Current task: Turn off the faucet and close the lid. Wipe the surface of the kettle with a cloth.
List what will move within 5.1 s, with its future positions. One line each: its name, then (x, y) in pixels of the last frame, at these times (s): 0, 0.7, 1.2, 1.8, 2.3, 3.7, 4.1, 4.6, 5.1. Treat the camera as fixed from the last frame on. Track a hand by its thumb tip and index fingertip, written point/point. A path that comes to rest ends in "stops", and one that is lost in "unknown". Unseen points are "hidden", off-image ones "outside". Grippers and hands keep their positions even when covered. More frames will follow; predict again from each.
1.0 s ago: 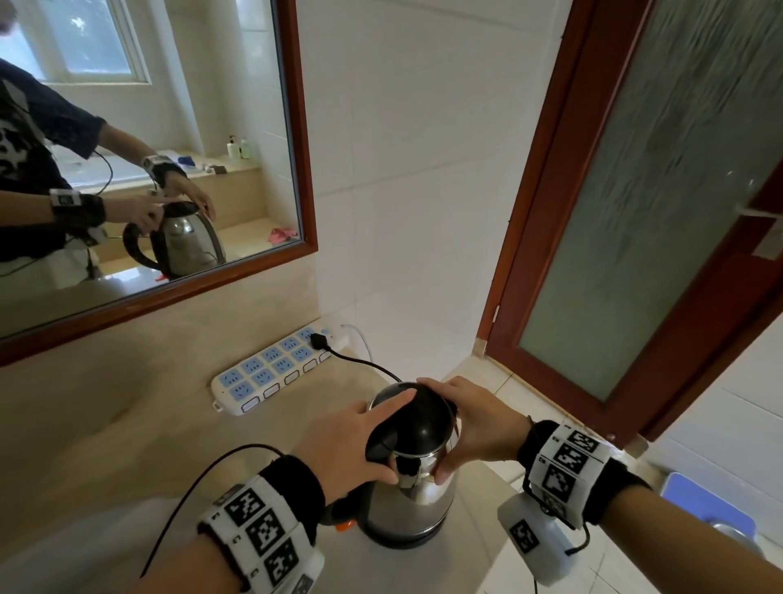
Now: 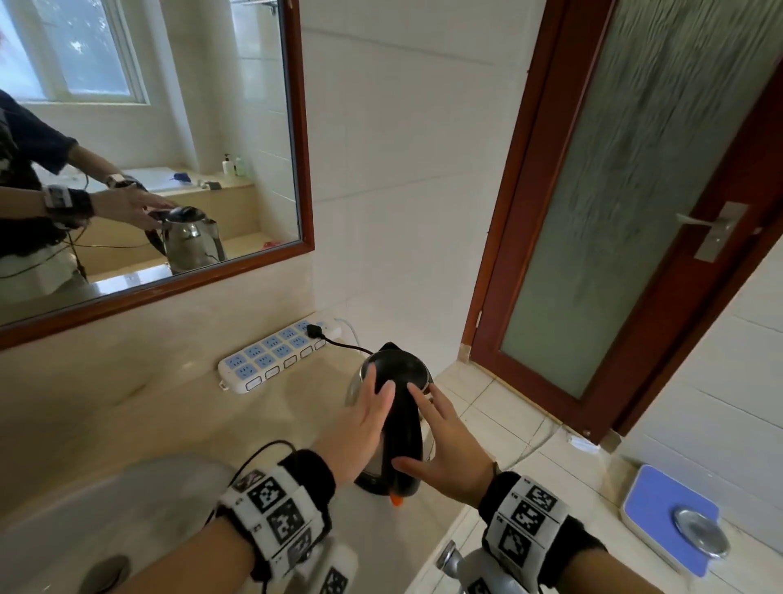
olive green cloth: hidden hidden outside outside outside (343, 390) (345, 369) (374, 472) (448, 362)
left hand: (392, 377)/(382, 358) (351, 425)/(331, 343) outside unknown
right hand: (390, 459)/(407, 376) (347, 423)/(330, 339) outside outside outside (411, 419)/(412, 363) (410, 406)/(410, 355) (425, 436)/(417, 377) (438, 378)/(455, 323)

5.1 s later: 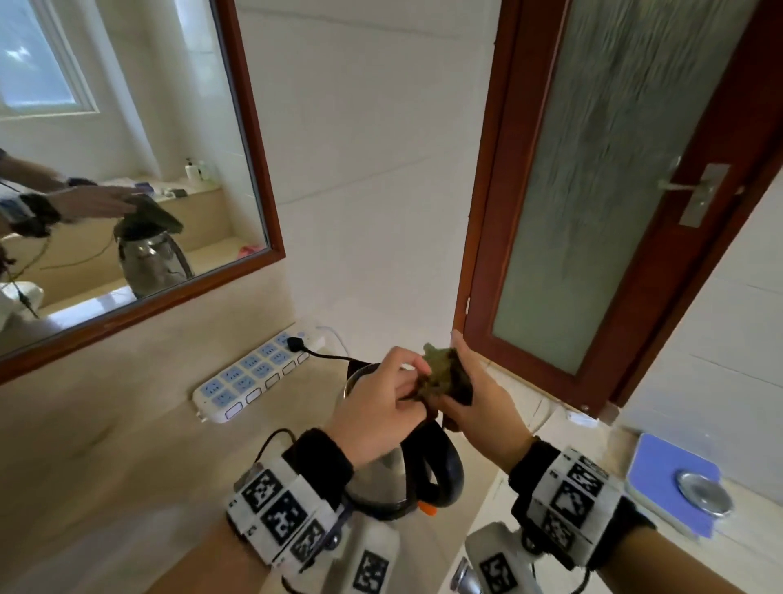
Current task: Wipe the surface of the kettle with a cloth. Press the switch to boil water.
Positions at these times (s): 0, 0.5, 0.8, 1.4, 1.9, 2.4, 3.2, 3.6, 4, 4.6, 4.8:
olive green cloth: (440, 376) (441, 425) (428, 380) (438, 418) (423, 389) (156, 518) hidden hidden hidden hidden hidden
left hand: (421, 402)/(430, 373) (395, 426)/(403, 365) (399, 428)/(410, 373) (392, 433)/(411, 379) (433, 412)/(411, 323) (160, 499)/(142, 452) unknown
right hand: (431, 394)/(444, 329) (441, 437)/(428, 432) (434, 375)/(417, 361) (431, 416)/(418, 423) (436, 375)/(413, 338) (187, 477)/(105, 459) outside outside outside (354, 567)/(361, 505) (396, 567)/(405, 507)

